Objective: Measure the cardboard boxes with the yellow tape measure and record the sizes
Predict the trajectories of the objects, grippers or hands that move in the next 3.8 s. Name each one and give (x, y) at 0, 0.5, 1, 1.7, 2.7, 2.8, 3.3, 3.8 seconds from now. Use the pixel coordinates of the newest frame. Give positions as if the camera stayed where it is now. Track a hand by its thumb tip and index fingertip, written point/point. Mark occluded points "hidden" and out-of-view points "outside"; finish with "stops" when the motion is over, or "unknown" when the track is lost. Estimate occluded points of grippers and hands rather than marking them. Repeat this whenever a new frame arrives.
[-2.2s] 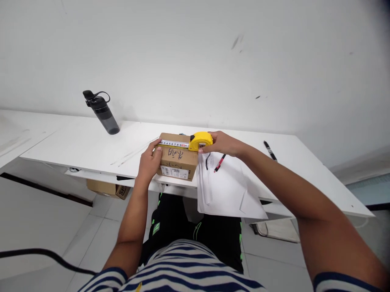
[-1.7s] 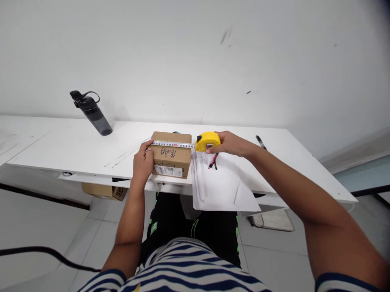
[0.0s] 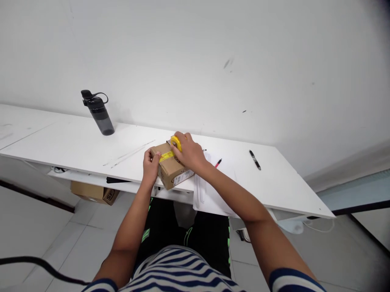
small cardboard box with yellow tape: (173, 165) (176, 162) (169, 160) (154, 172) (161, 170) stops
yellow tape measure: (176, 144) (197, 169) (191, 137) (151, 146) (179, 158) (186, 160) (196, 164) (196, 163)
left hand: (158, 153)/(156, 149) (159, 153)/(156, 149) (150, 158)/(148, 153) (126, 162)/(137, 153) (144, 164)/(146, 153) stops
right hand: (173, 147)/(174, 137) (191, 171)/(194, 160) (185, 140)/(192, 126) (145, 154)/(149, 137) (173, 167)/(177, 151) (180, 170)/(184, 153) (191, 172)/(194, 157) (190, 173)/(195, 158)

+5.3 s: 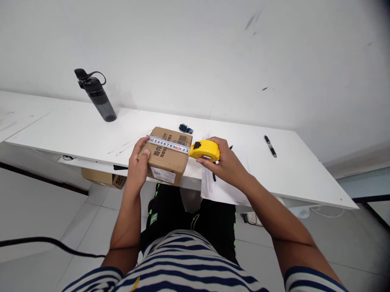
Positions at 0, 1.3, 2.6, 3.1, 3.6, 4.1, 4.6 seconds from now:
small cardboard box with yellow tape: (168, 156) (167, 156) (161, 144) (161, 136) stops
yellow tape measure: (205, 150) (197, 144) (264, 152) (234, 180) (217, 171) (211, 167) (211, 168)
red and black pen: (228, 150) (228, 150) (228, 150) (228, 150) (219, 148) (237, 149) (235, 150)
left hand: (147, 150)/(148, 139) (147, 150)/(148, 139) (143, 142)/(145, 135) (235, 188)/(227, 164) (224, 179)/(225, 170) (218, 174)/(217, 167) (218, 174)/(218, 167)
right hand: (198, 161)/(204, 142) (193, 156)/(199, 130) (261, 151)/(266, 152) (247, 189)/(231, 173) (233, 148)/(222, 143) (228, 141)/(219, 151) (221, 147)/(225, 156)

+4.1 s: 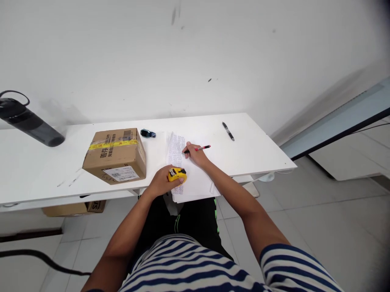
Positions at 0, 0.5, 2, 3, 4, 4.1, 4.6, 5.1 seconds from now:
small cardboard box with yellow tape: (116, 155) (116, 155) (116, 155) (116, 155) (125, 168) (126, 165) (122, 160) (127, 167)
yellow tape measure: (177, 174) (176, 175) (176, 174) (164, 198) (106, 149) (124, 145) (150, 139) (74, 145)
red and black pen: (197, 148) (196, 150) (197, 148) (167, 133) stops
left hand: (183, 179)/(183, 171) (183, 180)/(183, 171) (183, 179)/(182, 170) (176, 206)/(166, 177) (88, 168)/(93, 156) (89, 167)/(94, 154) (90, 161)/(93, 148) (90, 165)/(72, 155)
right hand: (186, 143)/(183, 153) (183, 150)/(189, 157) (185, 149)/(192, 156) (175, 153)/(175, 140) (105, 158)/(117, 146) (123, 155)/(133, 143) (149, 148)/(154, 138) (73, 153)/(87, 141)

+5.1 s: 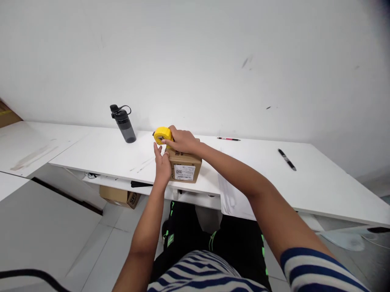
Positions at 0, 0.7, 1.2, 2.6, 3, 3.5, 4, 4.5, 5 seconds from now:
small cardboard box with yellow tape: (184, 163) (187, 164) (188, 164) (185, 153) (181, 167) (172, 160) (169, 164) (175, 168) (175, 162)
yellow tape measure: (163, 135) (181, 133) (182, 135) (189, 165) (191, 142) (204, 135) (172, 143) (162, 148) (209, 146)
left hand: (166, 152)/(154, 143) (176, 141)/(173, 131) (175, 141)/(180, 137) (179, 143)/(180, 138) (178, 142)/(179, 136) (162, 144)/(161, 142) (157, 161)/(152, 157) (159, 159)/(150, 150) (157, 159)/(159, 152)
right hand: (163, 140)/(169, 135) (176, 137)/(186, 132) (179, 142)/(179, 133) (181, 172)/(184, 152) (188, 143)/(190, 132) (207, 139)/(212, 126) (172, 142)/(171, 133) (165, 153)/(156, 140) (213, 151)/(204, 143)

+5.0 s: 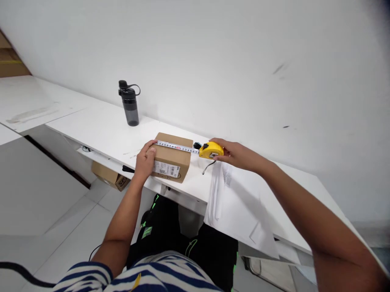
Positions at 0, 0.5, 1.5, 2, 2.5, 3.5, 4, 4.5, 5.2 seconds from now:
small cardboard box with yellow tape: (171, 157) (172, 160) (164, 148) stops
yellow tape measure: (211, 150) (177, 141) (237, 165) (224, 155) stops
red and black pen: (235, 147) (235, 147) (235, 147) (233, 144) (256, 181) (253, 180) stops
left hand: (153, 149)/(156, 142) (155, 150)/(155, 141) (242, 167)/(233, 164) (229, 153)/(220, 157) stops
right hand: (213, 157)/(206, 145) (178, 147)/(172, 130) (252, 160)/(250, 157) (240, 147)/(239, 148) (244, 169)/(235, 175) (234, 172)/(244, 182) (233, 172)/(241, 184) (233, 172)/(241, 184) (234, 172)/(244, 183)

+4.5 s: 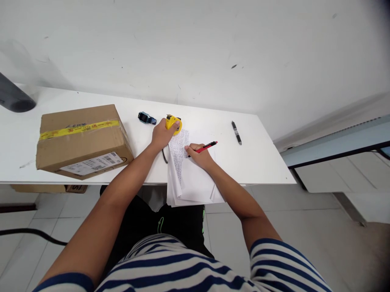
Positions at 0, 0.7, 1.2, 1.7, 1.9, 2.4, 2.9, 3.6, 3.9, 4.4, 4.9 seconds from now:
small cardboard box with yellow tape: (84, 141) (84, 141) (84, 141) (84, 141) (106, 151) (115, 149) (110, 144) (111, 150) (115, 153) (126, 162) (114, 155)
yellow tape measure: (174, 124) (173, 124) (181, 133) (44, 153) outside (68, 133) (130, 120) (57, 113) (50, 120) (69, 147) (114, 188)
red and black pen: (203, 148) (203, 148) (196, 150) (163, 188) (163, 188) (163, 188) (163, 188) hidden hidden hidden hidden
left hand: (178, 122)/(170, 128) (178, 122)/(171, 128) (190, 136)/(180, 133) unknown
right hand: (184, 147)/(194, 156) (185, 146)/(197, 154) (190, 140)/(191, 139) (20, 204)/(52, 103) outside (73, 151)/(72, 128) (131, 135)/(131, 117) (43, 120)/(31, 80) (43, 130)/(42, 105) (54, 160)/(73, 139) (111, 203)/(110, 167)

